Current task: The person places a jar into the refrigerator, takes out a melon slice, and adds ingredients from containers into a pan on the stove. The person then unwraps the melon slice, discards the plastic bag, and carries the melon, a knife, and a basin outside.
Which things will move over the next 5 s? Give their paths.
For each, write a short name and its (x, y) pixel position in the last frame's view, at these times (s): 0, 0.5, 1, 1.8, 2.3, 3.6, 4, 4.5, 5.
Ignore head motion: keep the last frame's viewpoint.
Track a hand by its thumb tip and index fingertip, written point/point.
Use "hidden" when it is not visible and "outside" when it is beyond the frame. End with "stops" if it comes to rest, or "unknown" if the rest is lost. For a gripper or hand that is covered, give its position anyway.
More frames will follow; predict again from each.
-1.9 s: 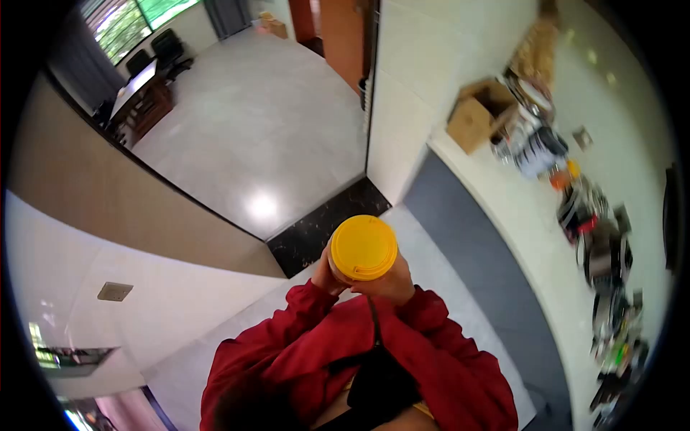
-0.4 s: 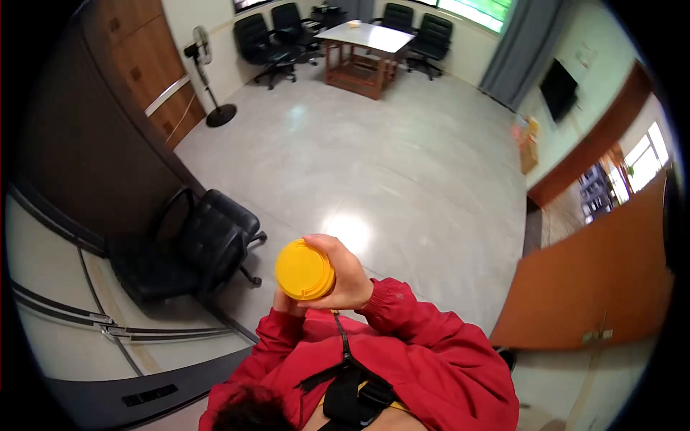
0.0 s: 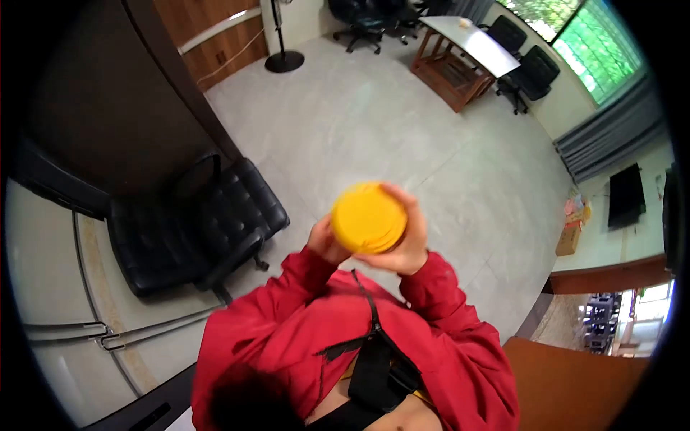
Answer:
chili jar with yellow lid: (367, 221) (371, 53) (268, 47) (204, 64) (197, 54) (44, 305) (38, 317) hidden hidden
steel refrigerator door: hidden (182, 33) (182, 33) (120, 48) (94, 98) hidden hidden hidden hidden
left hand: (340, 212)/(365, 203) (336, 49)/(364, 49) (248, 41)/(260, 31) (216, 46)/(205, 50) (212, 29)/(197, 39) (38, 319)/(35, 306) unknown
right hand: (357, 255)/(386, 186) (376, 28)/(386, 14) (274, 6)/(270, 5) (142, 67)/(138, 70) (94, 103)/(95, 104) (48, 248)/(48, 241) unknown

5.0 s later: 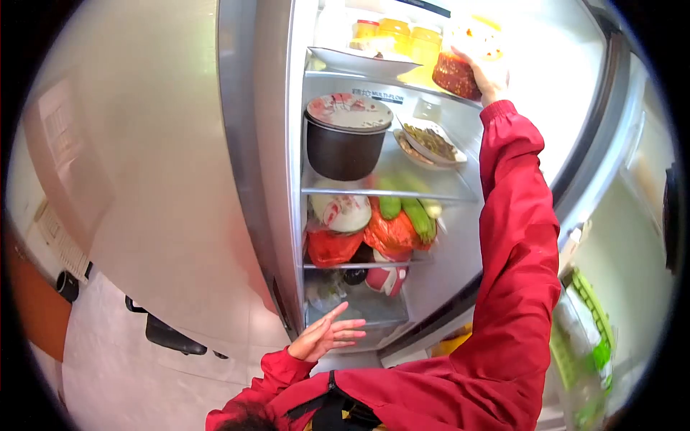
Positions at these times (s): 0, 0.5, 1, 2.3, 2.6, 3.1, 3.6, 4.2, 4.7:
chili jar with yellow lid: (466, 59) (441, 49) (414, 70) (414, 70) (414, 70) (414, 70) hidden hidden hidden
steel refrigerator door: (598, 280) (598, 280) (598, 280) (598, 280) (598, 280) (598, 280) (598, 280) (598, 280) (511, 376)
round winter melon slice: (342, 210) (342, 210) (342, 210) (326, 214) (333, 215) (337, 217) (349, 267) (356, 403) outside
clear plastic bag with red print: (340, 212) (340, 212) (340, 212) (320, 217) (327, 218) (330, 220) (339, 282) (351, 412) outside
left hand: (329, 318)/(346, 304) (331, 310)/(342, 295) (300, 336)/(316, 322) (277, 350)/(289, 343) (282, 352)/(293, 345) (273, 357)/(285, 350) (287, 356)/(300, 348) (322, 411)/(332, 398) outside
right hand: (455, 47)/(478, 40) (440, 37)/(459, 25) (439, 54)/(428, 56) (336, 215)/(333, 223) (339, 220)/(337, 220) (342, 225)/(342, 221) (371, 294)/(369, 282) outside/(390, 413) outside

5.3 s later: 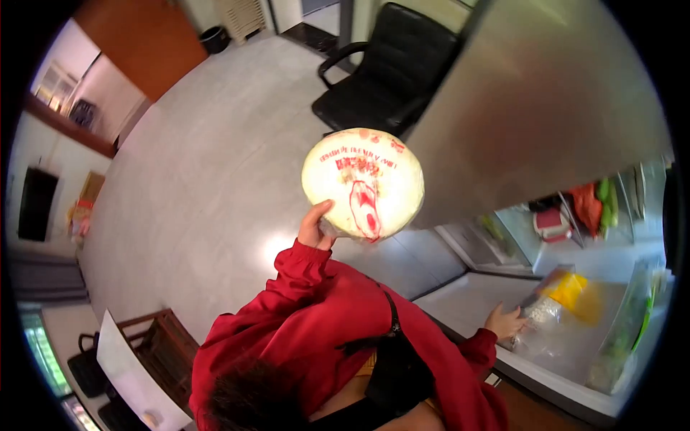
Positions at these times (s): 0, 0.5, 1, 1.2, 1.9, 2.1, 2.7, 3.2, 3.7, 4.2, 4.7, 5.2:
steel refrigerator door: (566, 329) (537, 229) hidden hidden hidden hidden hidden hidden hidden hidden hidden hidden
round winter melon slice: (345, 150) (168, 84) (171, 19) (174, 10) outside outside outside outside outside outside outside outside
clear plastic bag with red print: (345, 161) (168, 92) (171, 22) (174, 13) outside outside outside outside outside outside outside outside
right hand: (503, 304)/(522, 306) (374, 142)/(380, 142) (162, 33)/(167, 32) (180, 13)/(183, 14) outside outside outside outside outside outside outside outside

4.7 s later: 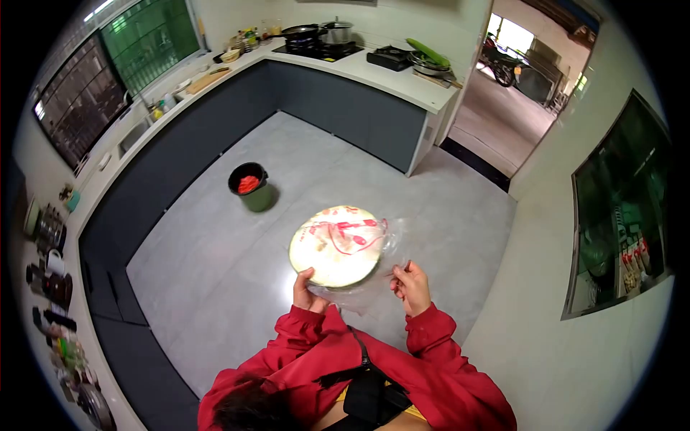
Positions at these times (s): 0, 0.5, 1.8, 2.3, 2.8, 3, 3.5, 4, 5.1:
round winter melon slice: (337, 247) (359, 122) (230, 88) (196, 78) (187, 69) (186, 66) (195, 71) (195, 72) (200, 52)
clear plastic bag with red print: (364, 259) (380, 148) (248, 97) (212, 81) (200, 74) (199, 70) (204, 76) (204, 77) (205, 67)
left hand: (313, 273)/(325, 259) (344, 147)/(352, 148) (224, 99)/(226, 103) (193, 87)/(196, 90) (181, 77)/(184, 80) (179, 73)/(183, 76) (188, 76)/(193, 79) (189, 76)/(194, 80) (238, 36)/(239, 37)
right hand: (397, 270)/(400, 274) (419, 171)/(419, 171) (283, 70)/(283, 71) (239, 56)/(239, 56) (219, 59)/(221, 56) (219, 60)/(222, 58) (228, 56)/(230, 55) (229, 58)/(231, 58) (259, 24)/(261, 18)

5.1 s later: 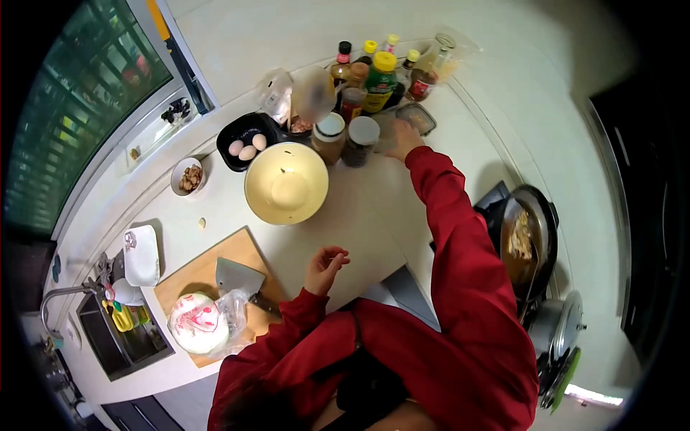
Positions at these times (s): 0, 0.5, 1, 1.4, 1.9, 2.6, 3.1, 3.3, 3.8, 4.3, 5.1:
round clear seasoning container: (388, 137) (394, 152) (447, 234) (522, 262) (538, 253) (535, 248) (535, 245) (537, 249) (531, 247) (540, 254) (435, 263)
round clear lid: (389, 131) (394, 144) (469, 224) (584, 306) (566, 352) (563, 346) (563, 349) (561, 348) (559, 344) (566, 327) (449, 270)
left hand: (339, 255)/(339, 251) (334, 228)/(332, 222) (450, 256)/(460, 208) (520, 291)/(538, 257) (534, 264)/(559, 250) (532, 256)/(555, 244) (530, 256)/(553, 242) (531, 257)/(555, 245) (525, 254)/(549, 241) (540, 281)/(551, 245) (434, 297)/(449, 244)
right hand: (386, 154)/(393, 121) (390, 161)/(397, 133) (456, 239)/(474, 218) (560, 319)/(591, 285) (548, 359)/(573, 340) (547, 353)/(571, 335) (548, 355)/(572, 338) (547, 355)/(571, 337) (545, 352)/(569, 332) (554, 336)/(576, 314) (438, 297)/(462, 246)

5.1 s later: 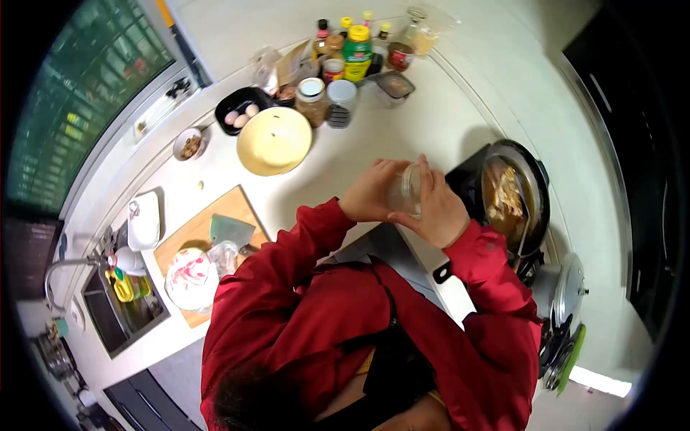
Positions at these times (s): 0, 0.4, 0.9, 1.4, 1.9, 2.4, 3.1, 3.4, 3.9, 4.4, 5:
round clear seasoning container: (402, 191) (349, 175) (371, 101) stops
round clear lid: (413, 191) (350, 171) (372, 95) stops
square salt box with gray hinged lid: (394, 87) (394, 87) (394, 87) (396, 88) (402, 153) (383, 152) (384, 165) (408, 162) (496, 149) (511, 168) (507, 184)
metal spatula with wooden handle: (525, 228) (525, 228) (525, 228) (525, 228) (525, 228) (525, 228) (529, 250) (535, 251) (544, 254) (547, 270) (524, 265)
left hand: (402, 222)/(412, 168) (359, 204)/(348, 155) (363, 178)/(346, 141) (353, 176)/(343, 154) (366, 190)/(356, 162) (370, 161)/(364, 146) (366, 152)/(371, 152) (395, 142)/(400, 142) (485, 112)/(490, 116) (512, 130)/(513, 137) (538, 164)/(524, 166)
right hand: (403, 218)/(421, 165) (345, 192)/(351, 148) (366, 113)/(374, 89) (407, 89)/(415, 92) (418, 160)/(421, 158) (391, 160)/(406, 145) (518, 275)/(532, 266) (529, 271)/(531, 264) (532, 294)/(537, 283) (534, 314)/(534, 302) (517, 317)/(518, 302)

